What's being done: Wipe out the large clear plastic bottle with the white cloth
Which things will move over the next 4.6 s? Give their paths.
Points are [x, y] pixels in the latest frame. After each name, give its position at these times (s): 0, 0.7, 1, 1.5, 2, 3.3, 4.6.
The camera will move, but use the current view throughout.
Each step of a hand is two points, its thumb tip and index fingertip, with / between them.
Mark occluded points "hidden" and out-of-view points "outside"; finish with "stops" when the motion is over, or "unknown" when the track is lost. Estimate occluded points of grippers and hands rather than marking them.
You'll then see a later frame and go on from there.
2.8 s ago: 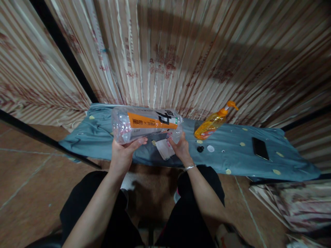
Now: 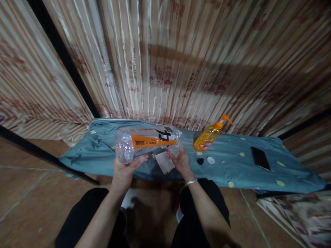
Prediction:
left hand: [146, 156]/[137, 150] [147, 154]/[139, 146] stops

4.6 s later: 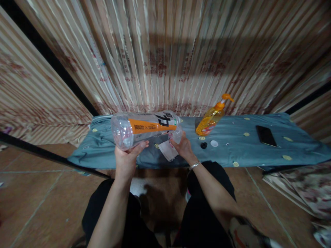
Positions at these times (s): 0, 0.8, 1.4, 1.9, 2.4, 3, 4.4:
left hand: [148, 143]/[137, 135] [148, 142]/[139, 136] [150, 141]/[139, 135] [150, 140]/[137, 131] [150, 139]/[136, 131] [149, 139]/[136, 130] [148, 135]/[138, 134]

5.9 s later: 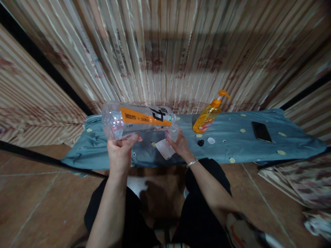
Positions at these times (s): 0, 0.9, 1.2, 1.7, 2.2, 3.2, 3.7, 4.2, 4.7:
large clear plastic bottle with orange label: [139, 120] [139, 116] [139, 116] [139, 116] [140, 115] [141, 114] stops
left hand: [141, 134]/[129, 128] [141, 131]/[127, 127] [140, 130]/[127, 124] [140, 130]/[128, 126] [141, 129]/[129, 124] [142, 128]/[127, 125] [143, 126]/[127, 121] [142, 126]/[127, 122] [142, 126]/[128, 119]

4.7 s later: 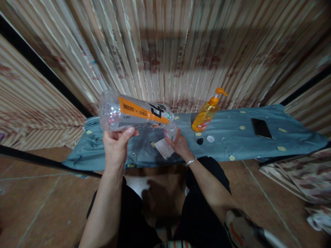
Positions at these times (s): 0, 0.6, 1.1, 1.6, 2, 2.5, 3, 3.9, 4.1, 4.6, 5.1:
left hand: [138, 127]/[124, 120] [137, 126]/[123, 119] [138, 126]/[124, 120] [139, 125]/[125, 121] [138, 125]/[125, 121] [138, 125]/[124, 116] [138, 124]/[125, 117] [137, 124]/[123, 117] [136, 124]/[123, 117] [135, 122]/[120, 110] [135, 121]/[123, 115]

